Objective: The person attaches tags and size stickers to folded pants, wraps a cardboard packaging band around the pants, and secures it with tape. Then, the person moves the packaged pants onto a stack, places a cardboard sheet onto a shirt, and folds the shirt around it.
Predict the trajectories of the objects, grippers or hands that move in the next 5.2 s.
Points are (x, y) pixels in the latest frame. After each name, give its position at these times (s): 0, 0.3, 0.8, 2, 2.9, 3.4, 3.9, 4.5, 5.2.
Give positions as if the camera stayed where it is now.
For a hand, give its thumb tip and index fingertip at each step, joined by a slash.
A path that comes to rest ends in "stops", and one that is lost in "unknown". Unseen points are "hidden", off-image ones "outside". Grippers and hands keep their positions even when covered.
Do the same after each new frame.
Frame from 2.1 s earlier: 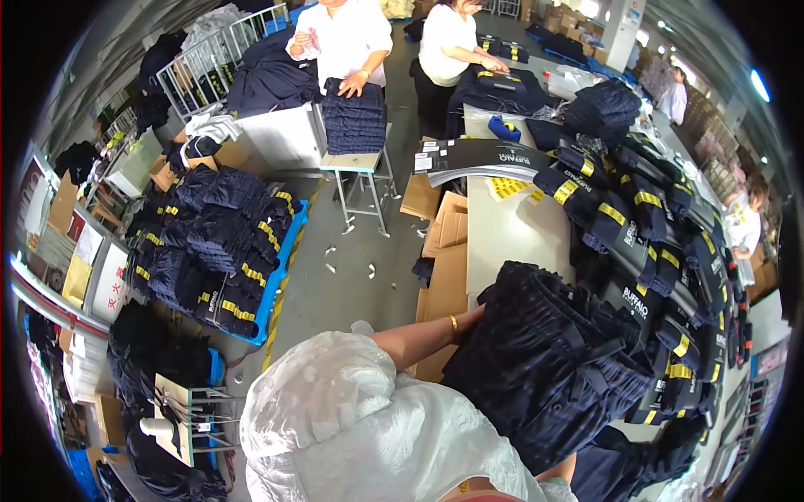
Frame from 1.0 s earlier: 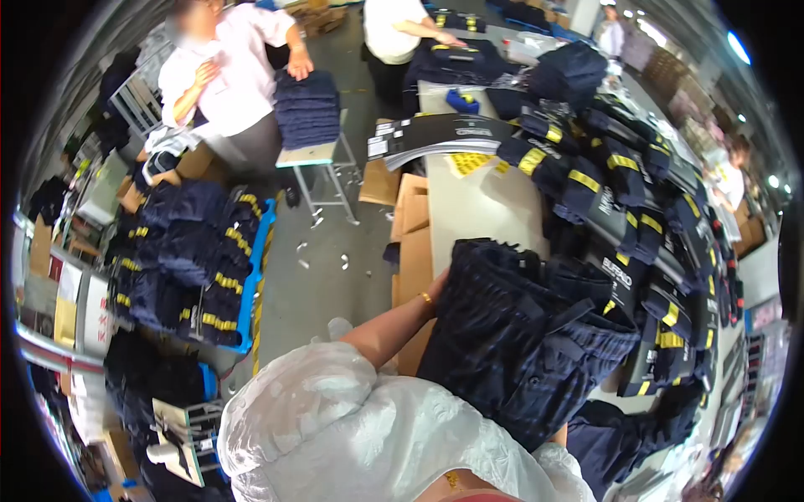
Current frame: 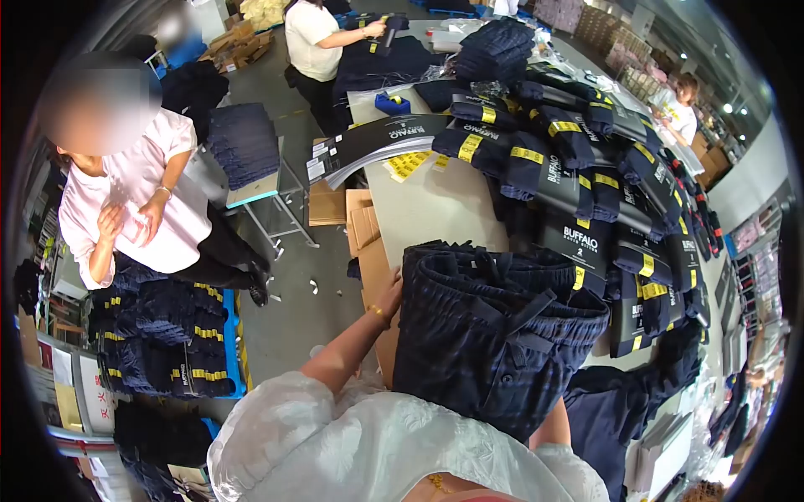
stack of navy plaid pants: (492, 333) (462, 333) stops
folded navy plaid pants: (498, 351) (492, 349) (486, 361) (476, 374) outside outside outside outside outside
left hand: (402, 279)/(408, 278) (382, 322)/(393, 311) (416, 354)/(408, 334) (424, 329)/(441, 336) (381, 500)/(402, 501) outside outside outside (550, 498)/outside
right hand: (517, 335)/(535, 322) (606, 374)/(593, 357) (565, 375)/(579, 348) (571, 367)/(558, 348) outside outside outside outside outside

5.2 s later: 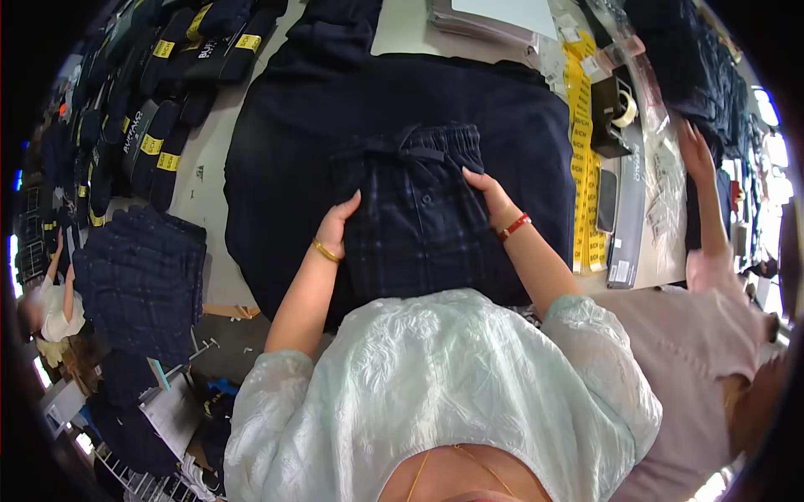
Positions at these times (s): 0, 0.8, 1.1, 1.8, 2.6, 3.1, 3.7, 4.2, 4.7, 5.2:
folded navy plaid pants: (415, 216) (410, 209) (407, 208) (408, 194) (415, 205) (419, 208) (432, 211) (430, 209) (410, 216) (413, 209)
left hand: (358, 196)/(377, 203) (329, 181)/(328, 168) (334, 176)/(325, 168) (344, 153)/(341, 140) (354, 158)/(363, 147) (357, 153)/(364, 142) (362, 188)/(346, 180) (360, 189)/(349, 182) (352, 199)/(329, 181) (468, 239)/(475, 206)
right hand: (464, 174)/(442, 180) (471, 154)/(479, 144) (475, 155)/(482, 144) (454, 128)/(436, 109) (453, 139)/(452, 124) (448, 136)/(448, 128) (482, 161)/(482, 159) (481, 165)/(480, 161) (468, 182)/(477, 172) (519, 134)/(531, 121)

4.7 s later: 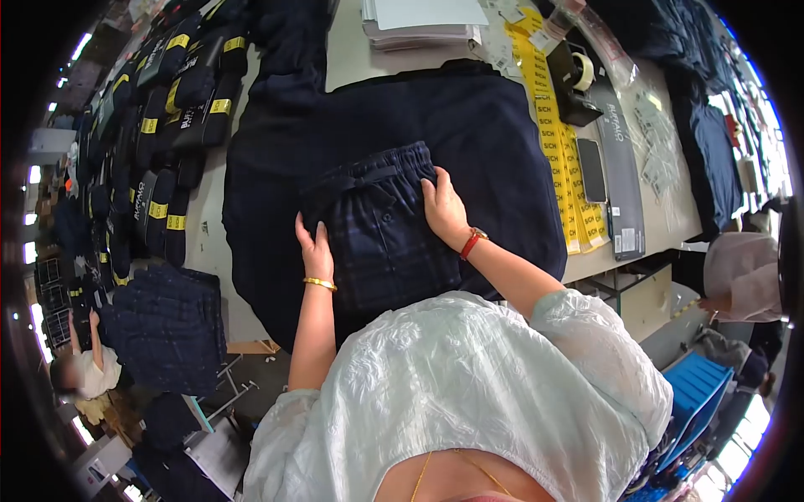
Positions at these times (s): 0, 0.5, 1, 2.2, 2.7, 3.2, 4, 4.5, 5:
folded navy plaid pants: (381, 232) (383, 224) (383, 224) (383, 224) (383, 224) (383, 224) (384, 231) (392, 236) (395, 243)
white barcode hang tag with string: hidden hidden (513, 70) (542, 74) (434, 189) (317, 186) (366, 121) (410, 129) (390, 107)
left hand: (320, 228)/(299, 215) (434, 243)/(432, 209) unknown
right hand: (424, 187)/(436, 173) (462, 124)/(472, 107) (510, 76)/(514, 72) (549, 78)/(546, 72) (442, 188)/(435, 179) (545, 89)/(539, 82) (351, 76)/(338, 75) (405, 120)/(401, 123) (352, 165)/(355, 164)

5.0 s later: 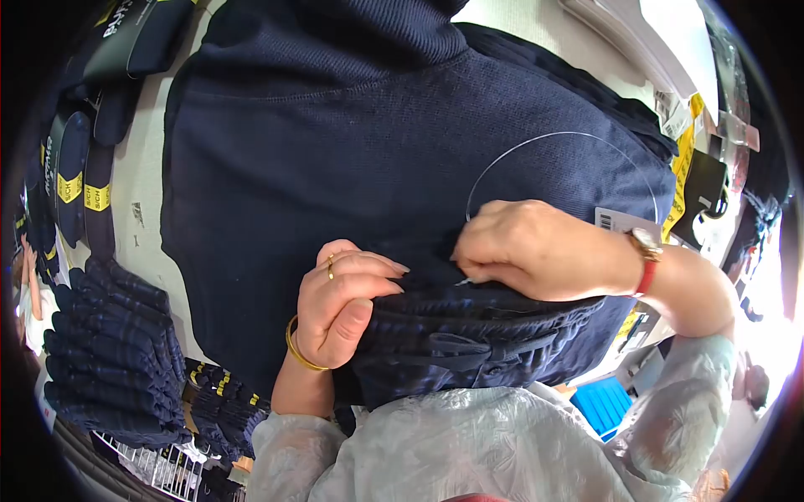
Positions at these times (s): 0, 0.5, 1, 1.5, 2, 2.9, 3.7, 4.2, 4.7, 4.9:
folded navy plaid pants: (459, 333) (465, 327) (463, 328) (464, 328) (462, 326) (458, 324) (450, 321) (451, 364) (482, 400) (494, 393)
white barcode hang tag with string: (622, 225) (628, 203) (626, 202) (624, 202) (624, 201) (621, 201) (621, 199) (646, 209) (637, 326) (658, 345)
left hand: (376, 304)/(398, 295) (382, 300)/(400, 287) (383, 304)/(399, 287) (383, 311)/(397, 293) (378, 313)/(394, 296) (377, 309)/(393, 294) (370, 253)/(372, 247) (318, 251)/(320, 250) (298, 377)/(278, 372) (586, 370)/(614, 352)
right hand: (484, 270)/(489, 268) (456, 229)/(455, 228) (437, 229)/(434, 234) (445, 235)/(441, 236) (440, 237)/(436, 242) (441, 235)/(438, 246) (414, 238)/(413, 244) (492, 242)/(483, 220) (548, 343)/(578, 324) (545, 332)/(575, 322)

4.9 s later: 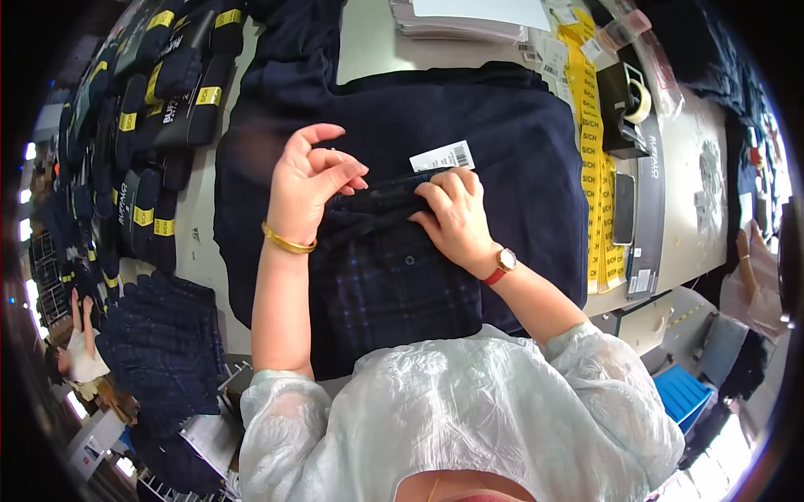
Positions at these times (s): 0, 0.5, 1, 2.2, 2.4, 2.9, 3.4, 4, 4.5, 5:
white barcode hang tag with string: (442, 158) (447, 158) (448, 158) (447, 159) (446, 159) (450, 160) (382, 154) (363, 140) (381, 171) (381, 171)
left hand: (345, 165)/(347, 151) (409, 196)/(417, 189) (406, 217)/(411, 213) (409, 221)/(409, 218) (415, 219)/(414, 216) (418, 220)/(418, 218) (374, 167)/(368, 155) (372, 154)/(349, 123) (347, 158)/(329, 130) (381, 183)/(380, 178)
right hand: (419, 216)/(418, 192) (431, 228)/(428, 213) (441, 235)/(439, 231) (441, 235)/(435, 228) (441, 235)/(436, 229) (438, 215)/(438, 211) (483, 174)/(479, 170) (418, 174)/(419, 173) (408, 177)/(408, 171) (411, 179)/(407, 174)

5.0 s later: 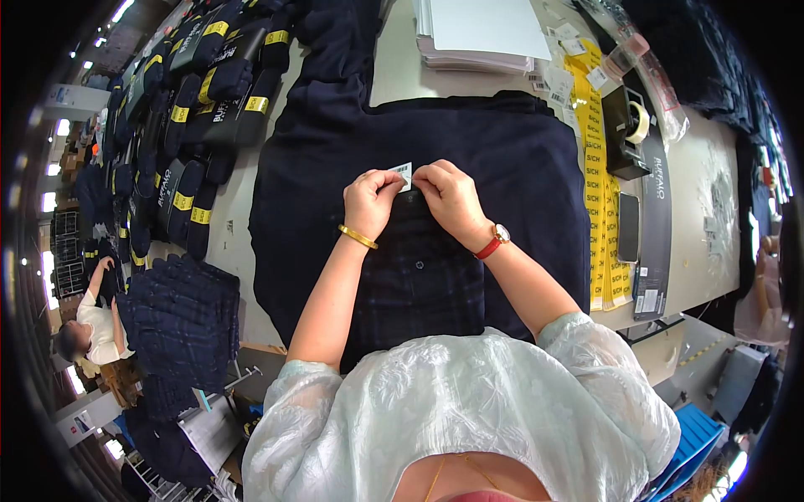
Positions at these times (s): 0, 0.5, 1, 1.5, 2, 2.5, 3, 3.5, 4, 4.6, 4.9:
folded navy plaid pants: (415, 266) (415, 266) (415, 266) (415, 266) (415, 266) (413, 267) (405, 282) (418, 266) (408, 268) (410, 264) (413, 260)
white barcode hang tag with string: (400, 177) (398, 172) (395, 168) (393, 169) (392, 176) (366, 163) (367, 206) hidden hidden hidden hidden
left hand: (400, 188)/(399, 184) (401, 192)/(401, 187) (408, 203)/(407, 197) (406, 194)/(409, 193) (390, 191)/(392, 185) (346, 229)/(346, 215) (341, 230)/(338, 220) (347, 222)/(349, 210) (340, 222)/(339, 212) (337, 217)/(333, 212) (346, 209)/(344, 202)
right hand: (423, 184)/(421, 180) (422, 185)/(417, 181) (415, 194)/(409, 192) (424, 190)/(420, 188) (423, 172)/(421, 165) (387, 173)/(378, 161) (388, 198)/(377, 196) (388, 228)/(393, 224) (446, 209)/(445, 190) (458, 191)/(458, 188) (455, 182)/(451, 179)

